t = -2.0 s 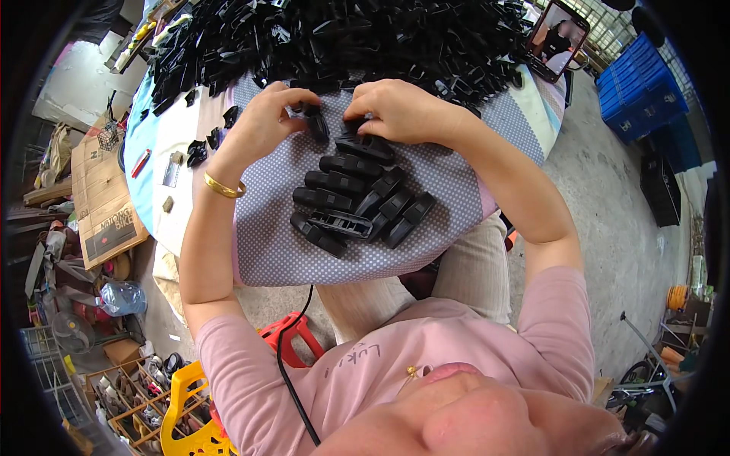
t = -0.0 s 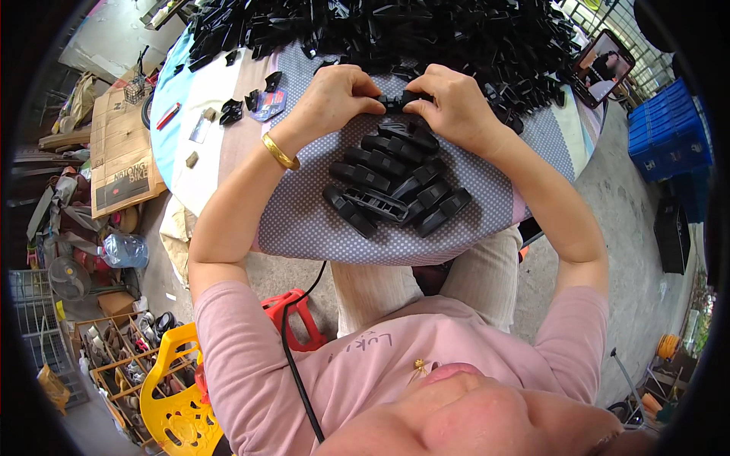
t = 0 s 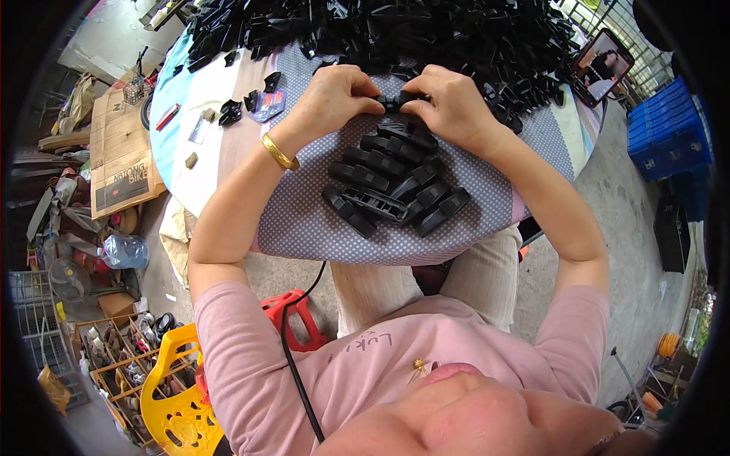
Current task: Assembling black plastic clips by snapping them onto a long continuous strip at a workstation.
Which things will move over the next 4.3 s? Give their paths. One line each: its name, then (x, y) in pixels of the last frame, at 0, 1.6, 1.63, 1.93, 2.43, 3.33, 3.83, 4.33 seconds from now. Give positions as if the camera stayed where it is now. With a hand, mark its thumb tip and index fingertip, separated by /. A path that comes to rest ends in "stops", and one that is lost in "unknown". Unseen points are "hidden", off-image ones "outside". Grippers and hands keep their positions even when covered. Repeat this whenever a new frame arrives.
black plastic clip: (392, 103) (407, 125) stops
black plastic clip: hidden (355, 64) (354, 76) (371, 93) (385, 106) (400, 121) stops
black plastic clip: hidden hidden hidden hidden hidden hidden (386, 53) (372, 97)
left hand: (379, 108)/(374, 96) (350, 66)/(341, 44) (354, 82)/(347, 59) (341, 91)/(355, 69) (374, 111)/(377, 93) (375, 105)/(375, 96) (376, 54)/(369, 41) (369, 80)/(375, 82)
right hand: (405, 108)/(405, 92) (395, 97)/(389, 81) (394, 102)/(387, 85) (408, 110)/(402, 96) (413, 98)/(410, 80) (406, 92)/(412, 75) (420, 82)/(422, 75) (407, 66)/(408, 61)

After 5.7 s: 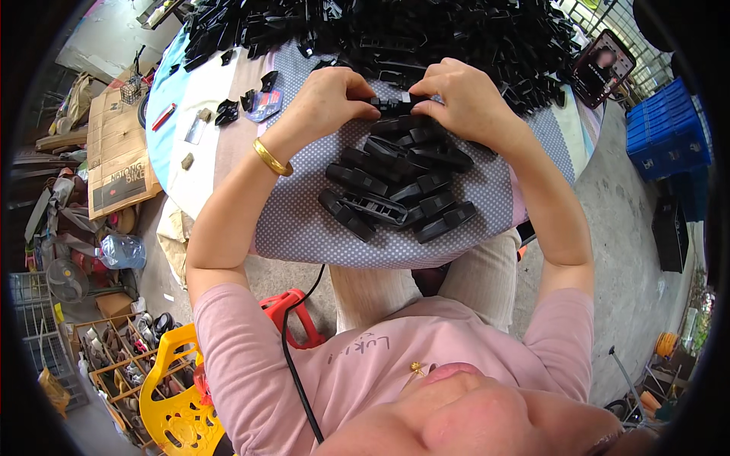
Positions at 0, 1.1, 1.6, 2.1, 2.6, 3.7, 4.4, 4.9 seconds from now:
black plastic clip: (391, 105) (405, 109) (404, 109) (401, 108) (408, 117) stops
black plastic clip: hidden hidden hidden hidden (387, 67) (400, 94) stops
left hand: (371, 112)/(365, 97) (379, 113)/(375, 101) (380, 115)/(374, 101) (382, 113)/(378, 102) (378, 69)/(386, 54) (375, 99)/(375, 86) stops
right hand: (418, 107)/(414, 90) (414, 113)/(410, 97) (421, 106)/(415, 89) (409, 113)/(404, 99) (402, 88)/(397, 71) (428, 93)/(421, 79) (414, 93)/(406, 76) (415, 95)/(409, 79)

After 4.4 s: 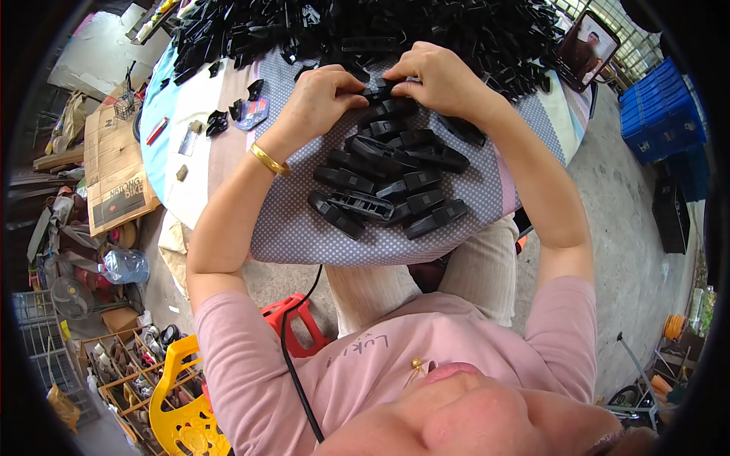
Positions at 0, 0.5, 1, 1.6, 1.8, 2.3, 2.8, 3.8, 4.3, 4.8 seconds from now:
black plastic clip: hidden hidden hidden (367, 48) (363, 89) (371, 94) (373, 89) (380, 93) (386, 109) (386, 109)
left hand: (359, 99)/(358, 86) (360, 100)/(360, 86) (351, 87)/(355, 75) (353, 62)/(359, 50) (351, 77)/(360, 77) (361, 97)/(361, 86) (364, 93)/(366, 81) (367, 100)/(362, 89) (323, 34)/(324, 8) (317, 34)/(315, 10)
right hand: (398, 90)/(389, 74) (399, 92)/(392, 77) (406, 65)/(407, 49) (406, 67)/(412, 55) (393, 64)/(403, 53) (393, 59)/(385, 41) (392, 82)/(391, 64) (394, 98)/(394, 85) (421, 88)/(419, 74) (381, 67)/(386, 56)

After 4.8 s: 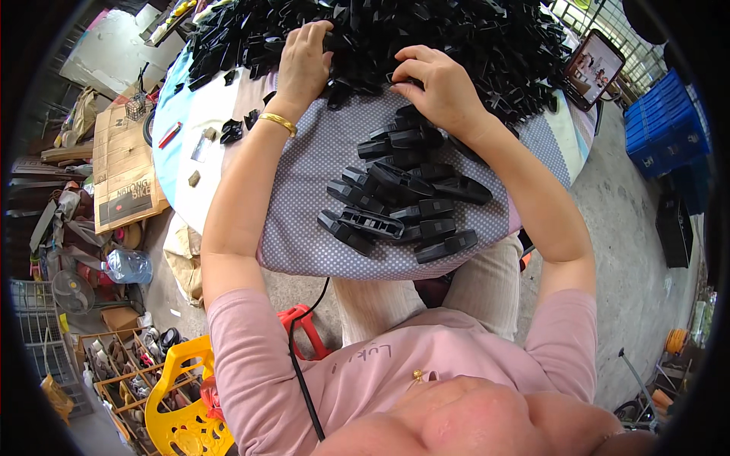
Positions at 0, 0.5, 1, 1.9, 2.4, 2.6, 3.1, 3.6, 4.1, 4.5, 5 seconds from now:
black plastic clip: (333, 43) (362, 84) (376, 109) (389, 116) (388, 117) (391, 132) (402, 140) stops
black plastic clip: hidden hidden hidden hidden hidden hidden (298, 48) (385, 115) (366, 116) (386, 116) (390, 119)
left hand: (331, 50)/(329, 26) (369, 90)/(363, 70) (362, 117)/(364, 101) (378, 128)/(370, 108) (375, 127)/(370, 113) (368, 106)/(366, 101) (309, 56)/(289, 49) (381, 126)/(378, 99) (358, 112)/(365, 94) (370, 122)/(363, 106) (377, 125)/(372, 114)
right hand: (393, 86)/(398, 76) (399, 126)/(386, 106) (394, 113)/(392, 96) (412, 115)/(404, 96) (403, 121)/(392, 104) (402, 127)/(395, 115) (383, 116)/(384, 107) (404, 90)/(395, 87) (406, 111)/(405, 95) (410, 113)/(411, 98) (404, 119)/(404, 104)

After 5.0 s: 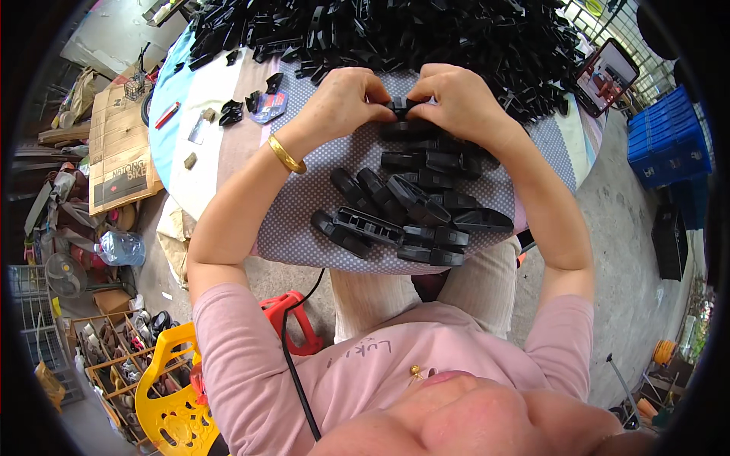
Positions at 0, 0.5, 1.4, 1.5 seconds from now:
black plastic clip: hidden (319, 39) (341, 31) (349, 32)
left hand: (385, 114)/(381, 101) (315, 45)/(302, 32) (300, 31)/(307, 28) (308, 30)/(314, 26)
right hand: (414, 109)/(415, 94) (448, 111)/(450, 89) (435, 69)/(435, 64) (430, 71)/(429, 65)

